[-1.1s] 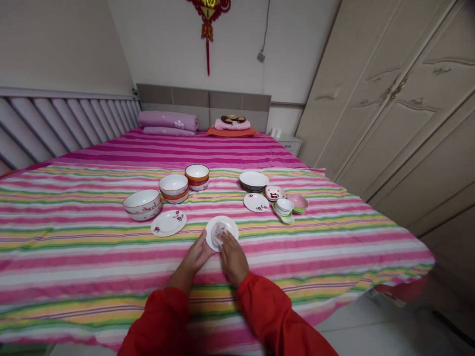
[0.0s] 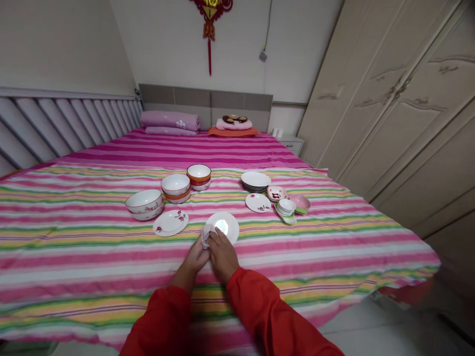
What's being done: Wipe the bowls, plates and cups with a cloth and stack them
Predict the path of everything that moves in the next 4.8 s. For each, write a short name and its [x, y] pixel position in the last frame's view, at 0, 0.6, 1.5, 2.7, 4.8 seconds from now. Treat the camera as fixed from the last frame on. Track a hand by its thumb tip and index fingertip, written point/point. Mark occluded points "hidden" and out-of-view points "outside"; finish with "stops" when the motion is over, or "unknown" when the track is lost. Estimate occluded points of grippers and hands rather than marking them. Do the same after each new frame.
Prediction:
pale pink cloth: [207, 236] [236, 225] [226, 216] [236, 240] [231, 234]
small white floral plate: [222, 228] [222, 232] [219, 233] [259, 204] [258, 202]
left hand: [207, 232]/[214, 225] [207, 228]/[216, 222] [209, 228]/[217, 222] [203, 225]/[213, 219] [183, 228]/[178, 220]
right hand: [208, 248]/[200, 238] [235, 230]/[230, 223] [225, 219]/[221, 213] [260, 207]/[263, 210] [232, 241]/[233, 231]

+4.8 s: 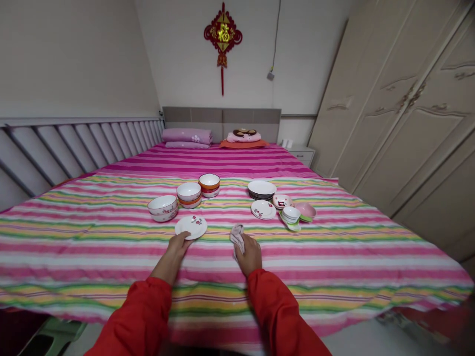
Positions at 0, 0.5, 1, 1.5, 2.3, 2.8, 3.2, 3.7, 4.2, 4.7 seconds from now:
pale pink cloth: [237, 237] [243, 239] [216, 244] [224, 228] [224, 222] [208, 246] [214, 246] [218, 231] [218, 248] [241, 227]
small white floral plate: [191, 227] [218, 240] [220, 240] [219, 241] [220, 242] [221, 239] [221, 240] [219, 242] [222, 241] [224, 226]
left hand: [194, 230]/[190, 223] [216, 245]/[213, 233] [200, 234]/[219, 231] [207, 234]/[221, 228] [208, 234]/[222, 229] [202, 235]/[219, 233] [203, 235]/[221, 232] [204, 233]/[220, 228] [204, 234]/[223, 231] [201, 232]/[217, 228]
right hand: [238, 244]/[239, 234] [243, 245]/[243, 238] [220, 255]/[217, 241] [226, 238]/[225, 228] [224, 232]/[224, 222] [208, 257]/[208, 245] [211, 257]/[209, 248] [220, 240]/[217, 233] [224, 261]/[217, 253] [233, 224]/[231, 219]

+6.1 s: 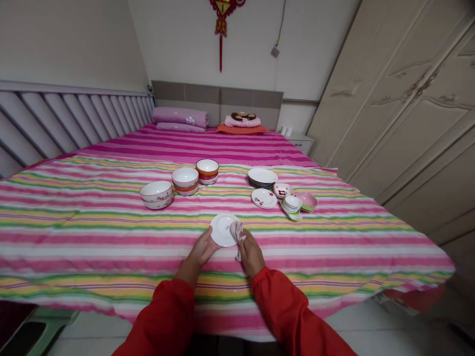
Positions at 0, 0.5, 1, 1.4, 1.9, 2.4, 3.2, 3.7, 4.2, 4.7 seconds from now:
pale pink cloth: [237, 234] [215, 217] [218, 230] [231, 214] [239, 229] [206, 234] [218, 215] [234, 222] [227, 230] [227, 230]
small white floral plate: [225, 229] [224, 230] [227, 229] [224, 230] [223, 224] [215, 231] [214, 232] [212, 228] [213, 229] [246, 202]
left hand: [213, 225]/[221, 220] [213, 226]/[218, 219] [214, 226]/[221, 220] [212, 226]/[219, 220] [209, 223]/[215, 216] [197, 222]/[214, 217] [203, 221]/[215, 214] [196, 222]/[207, 216] [197, 223]/[210, 215] [200, 220]/[215, 216]
right hand: [240, 240]/[234, 230] [217, 224]/[216, 217] [220, 239]/[217, 228] [231, 215]/[228, 217] [235, 216]/[234, 215] [215, 242]/[205, 234] [219, 223]/[218, 213] [235, 220]/[237, 222] [223, 229]/[230, 240] [256, 207]/[257, 217]

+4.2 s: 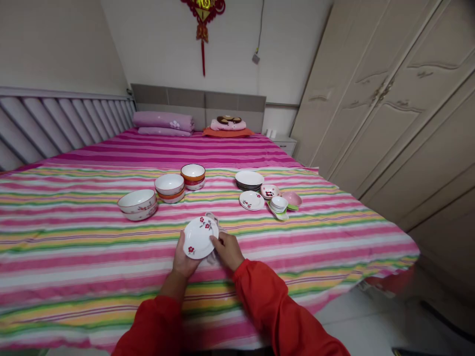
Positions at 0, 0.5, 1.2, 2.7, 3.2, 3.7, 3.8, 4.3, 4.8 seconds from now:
pale pink cloth: [213, 255] [213, 255] [213, 255] [211, 232] stops
small white floral plate: [200, 237] [233, 207] [253, 200] stops
white bowl with red trim: [137, 203] [137, 203] [137, 203] [137, 203] [138, 202] [134, 198] [133, 197] [161, 210] [188, 222]
left hand: [184, 232]/[197, 222] [187, 229]/[203, 223] [188, 229]/[203, 222] [178, 228]/[189, 226] [130, 203]/[139, 208] unknown
right hand: [210, 236]/[219, 246] [243, 210]/[245, 221] [254, 204]/[257, 209] [211, 237]/[213, 227] [212, 238]/[214, 228] [212, 238]/[214, 228] [212, 238]/[214, 228] [215, 238]/[215, 228] [218, 239]/[214, 222]

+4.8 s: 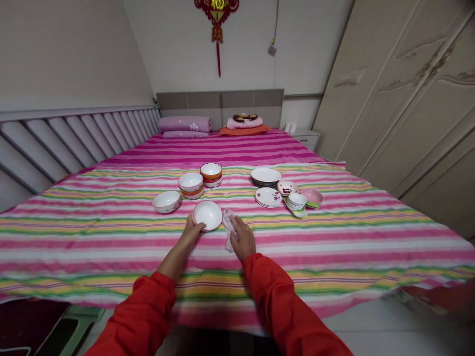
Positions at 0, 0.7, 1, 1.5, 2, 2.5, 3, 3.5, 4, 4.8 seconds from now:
pale pink cloth: [229, 225] [251, 229] [225, 225] [230, 228] [235, 230] [234, 230] [228, 228] [226, 227] [227, 223] [236, 221]
white bowl with red trim: [207, 216] [226, 223] [235, 224] stops
left hand: [205, 223]/[200, 213] [220, 223]/[217, 216] [226, 224]/[225, 219] [230, 226]/[227, 220] [231, 227]/[227, 220] [229, 227]/[226, 219] stops
right hand: [234, 233]/[231, 216] [254, 228]/[253, 216] [224, 241]/[217, 229] [231, 238]/[225, 236] [238, 242]/[233, 239] [237, 243]/[229, 238] [232, 243]/[224, 237] [229, 244]/[223, 236] [230, 251]/[224, 227] [225, 252]/[230, 224]

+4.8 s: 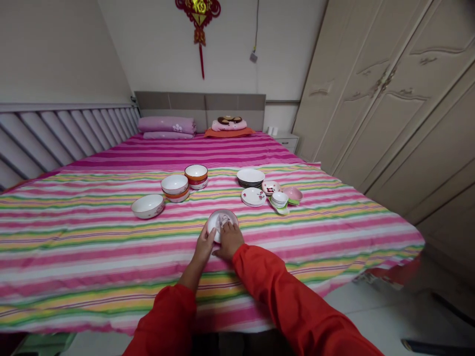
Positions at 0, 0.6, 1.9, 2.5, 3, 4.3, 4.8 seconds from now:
pale pink cloth: [223, 222] [224, 227] [235, 227] [209, 220] [204, 224] [226, 220] [205, 235]
white bowl with red trim: [222, 225] [222, 225] [215, 239] [215, 240] [215, 242] [217, 238] [218, 227]
left hand: [215, 228]/[211, 219] [216, 227]/[213, 219] [198, 228]/[210, 224] [203, 226]/[211, 222] [207, 229]/[207, 221] [200, 227]/[211, 224] [200, 228]/[209, 223]
right hand: [212, 255]/[217, 226] [217, 246]/[219, 234] [236, 216]/[238, 223] [209, 224]/[207, 220] [205, 226]/[204, 225] [228, 223]/[224, 219] [213, 249]/[204, 236]

